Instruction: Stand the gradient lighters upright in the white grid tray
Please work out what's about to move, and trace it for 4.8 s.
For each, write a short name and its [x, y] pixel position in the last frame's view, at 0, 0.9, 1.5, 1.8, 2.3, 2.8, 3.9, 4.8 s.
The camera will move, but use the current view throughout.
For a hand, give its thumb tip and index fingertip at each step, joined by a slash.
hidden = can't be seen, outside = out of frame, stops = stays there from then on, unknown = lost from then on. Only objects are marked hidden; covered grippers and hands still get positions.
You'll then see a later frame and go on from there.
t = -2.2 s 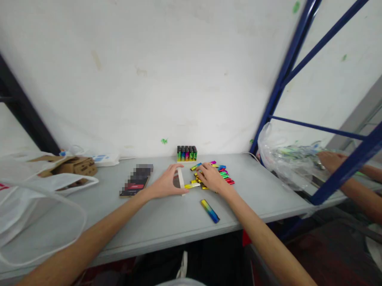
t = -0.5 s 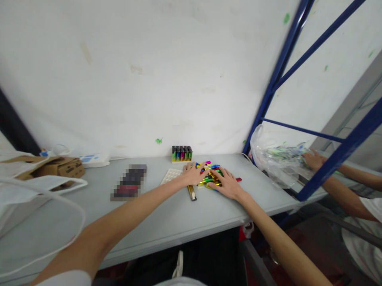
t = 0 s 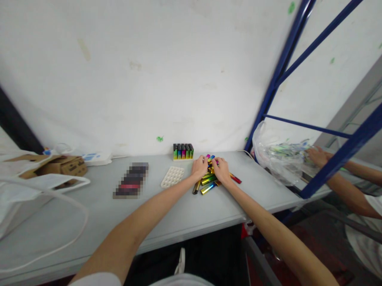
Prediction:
white grid tray: [173, 177] [173, 177] [173, 177] [173, 177] [174, 176] [183, 190] [198, 191] [198, 193]
pile of gradient lighters: [211, 176] [213, 175] [221, 174] [220, 174] [210, 173] stops
red-gold gradient lighter: hidden hidden [243, 188] [243, 188] [244, 187] [220, 162] [200, 168] [189, 175]
left hand: [206, 157]/[208, 161] [220, 199]/[217, 177] [215, 178]/[214, 169] [210, 178]/[209, 166] [175, 186]/[170, 173] [167, 202]/[180, 178] [190, 200]/[192, 179] [190, 205]/[188, 186]
right hand: [212, 160]/[210, 162] [203, 157]/[203, 155] [219, 166]/[217, 161] [221, 162]/[219, 161] [245, 190]/[243, 187] [219, 159]/[219, 158] [194, 163]/[201, 172] [187, 173]/[194, 180]

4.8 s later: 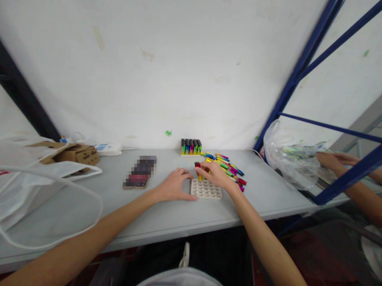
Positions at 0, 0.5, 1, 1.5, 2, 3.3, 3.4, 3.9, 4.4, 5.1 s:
white grid tray: [206, 189] [205, 189] [199, 186] [198, 182] stops
red-gold gradient lighter: [199, 171] [195, 174] [189, 170] stops
blue-yellow gradient lighter: hidden hidden hidden [218, 172] [217, 164] [208, 164] [208, 165] [208, 165] [198, 166] [192, 173]
left hand: [196, 201]/[195, 181] [197, 200]/[194, 181] [190, 195]/[185, 181] [191, 192]/[184, 180] [193, 191]/[186, 179] stops
right hand: [195, 168]/[202, 176] [192, 178]/[198, 180] [220, 181]/[219, 178] [219, 175]/[217, 172] [212, 165]/[214, 166] [205, 151]/[210, 167] [205, 155]/[210, 167] [203, 155]/[203, 169] [194, 164]/[196, 166] [190, 172]/[192, 173]

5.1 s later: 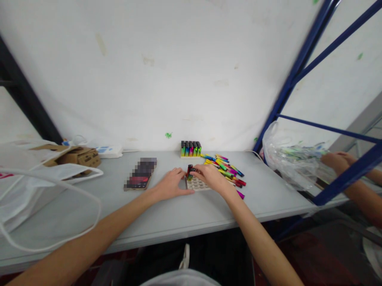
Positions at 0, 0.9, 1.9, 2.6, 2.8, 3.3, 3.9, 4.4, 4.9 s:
green-gold gradient lighter: hidden [213, 168] [211, 162] [211, 162] [210, 163] [202, 163] [193, 175] [189, 176] [189, 176]
right hand: [190, 173]/[192, 174] [209, 171]/[208, 173] [210, 153]/[208, 160] [204, 160]/[210, 169] [203, 159]/[208, 169] [198, 161]/[201, 168] [191, 176]/[197, 180] [189, 181]/[197, 184] [210, 171]/[208, 171]

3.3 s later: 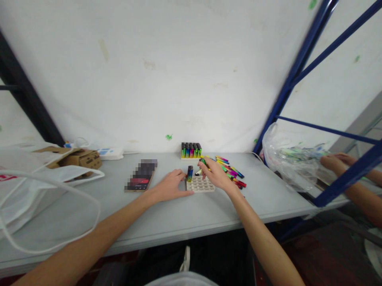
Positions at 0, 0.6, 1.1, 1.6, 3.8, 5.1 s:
green-gold gradient lighter: [203, 164] [193, 177] [190, 177] stops
green-gold gradient lighter: hidden hidden hidden [212, 171] [208, 168] [191, 180]
right hand: [198, 163]/[202, 170] [191, 177]/[197, 182] [189, 183]/[197, 185] [211, 172]/[209, 173] [203, 162]/[205, 173] [190, 180]/[190, 181]

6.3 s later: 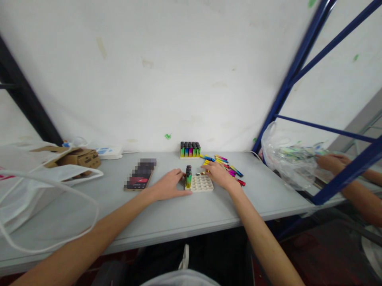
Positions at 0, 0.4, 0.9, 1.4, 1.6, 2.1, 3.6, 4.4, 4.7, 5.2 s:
silver-gold gradient lighter: [202, 173] [204, 174] [208, 165] [206, 162] [206, 163] [202, 164] [187, 183] stops
right hand: [206, 172]/[201, 170] [206, 174]/[204, 174] [203, 158]/[204, 162] [202, 162]/[209, 169] [200, 161]/[209, 169] [196, 163]/[202, 169] [211, 161]/[209, 160] [209, 155]/[208, 157] [205, 159]/[204, 157] [201, 162]/[205, 163]

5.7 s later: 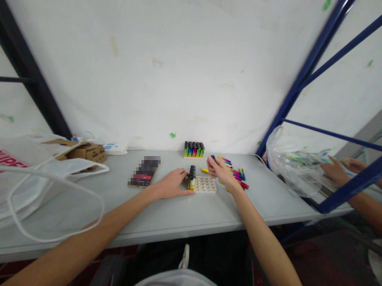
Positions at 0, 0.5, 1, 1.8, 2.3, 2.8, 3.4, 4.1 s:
blue-yellow gradient lighter: [214, 161] [213, 166] [211, 166] [200, 170] [198, 172] stops
gold gradient lighter: [206, 171] [206, 171] [206, 171] [206, 171] [206, 171] [206, 171] [206, 173] [217, 160]
right hand: [207, 156]/[209, 167] [211, 159]/[215, 170] [210, 156]/[211, 171] [197, 171]/[197, 169] [197, 174]/[195, 170] [211, 164]/[210, 162] [209, 176]/[207, 174] [219, 151]/[216, 156]

